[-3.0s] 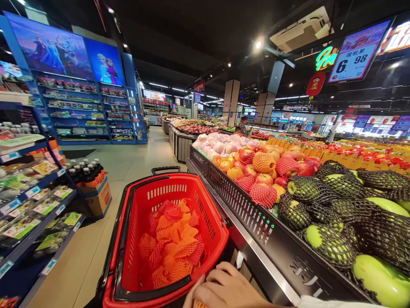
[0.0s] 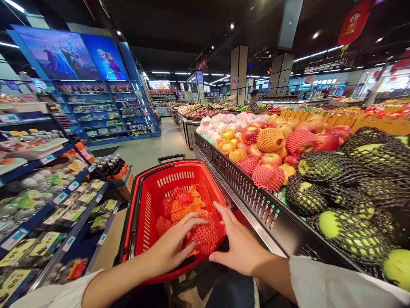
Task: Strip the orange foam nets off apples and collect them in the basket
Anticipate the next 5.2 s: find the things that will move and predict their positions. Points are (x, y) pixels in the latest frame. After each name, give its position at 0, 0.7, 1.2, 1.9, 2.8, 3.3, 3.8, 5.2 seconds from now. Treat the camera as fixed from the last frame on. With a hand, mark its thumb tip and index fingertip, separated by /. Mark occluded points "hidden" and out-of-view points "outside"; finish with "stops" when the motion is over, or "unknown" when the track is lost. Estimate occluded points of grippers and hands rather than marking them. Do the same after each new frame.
yellow apple: (288, 173) (288, 173) (288, 173) (288, 172) (240, 164) (187, 274) (183, 290) (196, 307)
red foam net: (205, 234) (224, 255) (237, 240) (236, 241) (220, 252) (213, 282) outside outside
left hand: (193, 240)/(209, 226) (209, 218)/(221, 211) (284, 174)/(290, 167) (284, 182)/(297, 164) (233, 157)/(241, 157) (168, 263)/(194, 257) (168, 265)/(199, 279) (203, 270)/(216, 271)
right hand: (212, 259)/(215, 203) (222, 292)/(230, 291) (229, 285)/(236, 286) (222, 287)/(227, 285) (217, 286)/(227, 285) outside outside outside

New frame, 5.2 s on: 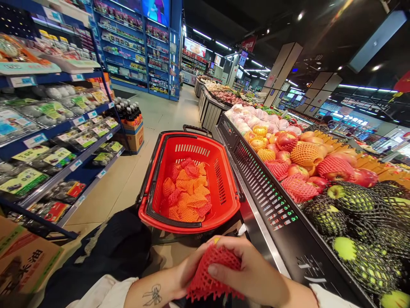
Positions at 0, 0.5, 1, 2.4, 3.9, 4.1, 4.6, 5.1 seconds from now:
yellow apple: (215, 264) (214, 276) (195, 258) (217, 255) (319, 181) stops
red foam net: (215, 274) (214, 271) (209, 257) (211, 255) (320, 183) stops
left hand: (217, 238)/(229, 244) (201, 277)/(217, 258) (192, 225)/(221, 250) (203, 263)/(222, 232) (310, 186)/(325, 170) (295, 157)/(303, 154) (292, 159)/(292, 150) (311, 158)/(321, 155)
right hand: (206, 274)/(204, 272) (217, 232)/(225, 239) (226, 251)/(210, 238) (213, 287)/(207, 233) (234, 274)/(225, 239) (234, 273)/(225, 236) (234, 274)/(227, 240) (231, 271)/(226, 240)

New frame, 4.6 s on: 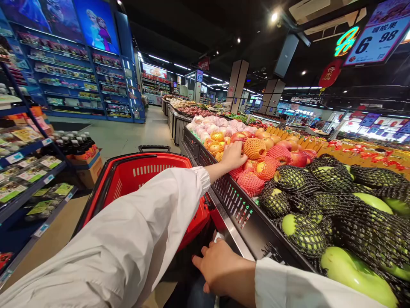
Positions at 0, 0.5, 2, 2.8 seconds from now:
red apple: (239, 138) (239, 138) (239, 138) (231, 144)
left hand: (244, 155)/(242, 147) (256, 150)/(263, 146) (242, 162)/(236, 150) (236, 150)/(226, 137)

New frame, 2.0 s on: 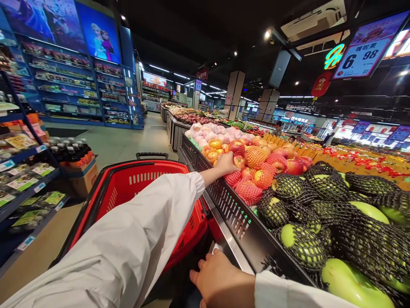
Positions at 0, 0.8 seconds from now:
red apple: (237, 148) (229, 152)
left hand: (240, 169)/(234, 158) (234, 158)/(224, 146)

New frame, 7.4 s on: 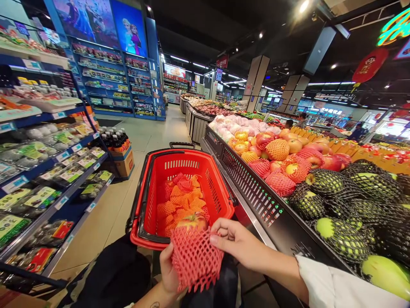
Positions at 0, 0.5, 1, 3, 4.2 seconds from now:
red apple: hidden (203, 244) (209, 247) (209, 256) (219, 244)
pink-red foam net: (195, 257) (204, 245) (209, 251) (208, 262) (217, 239)
right hand: (208, 240)/(213, 241) (208, 244)/(213, 222) (213, 272)/(211, 224) (209, 276)/(207, 226) (209, 254)/(217, 220)

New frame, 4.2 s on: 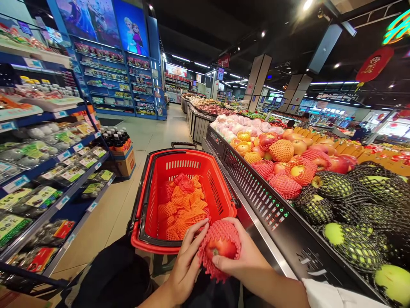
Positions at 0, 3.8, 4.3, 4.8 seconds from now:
red apple: (221, 248) (280, 136) stops
pink-red foam net: (220, 243) (281, 134) stops
orange foam net: hidden hidden (211, 193) (218, 245)
right hand: (212, 261)/(220, 224) (234, 267)/(233, 265) (233, 257)/(225, 240) (224, 245)/(217, 228)

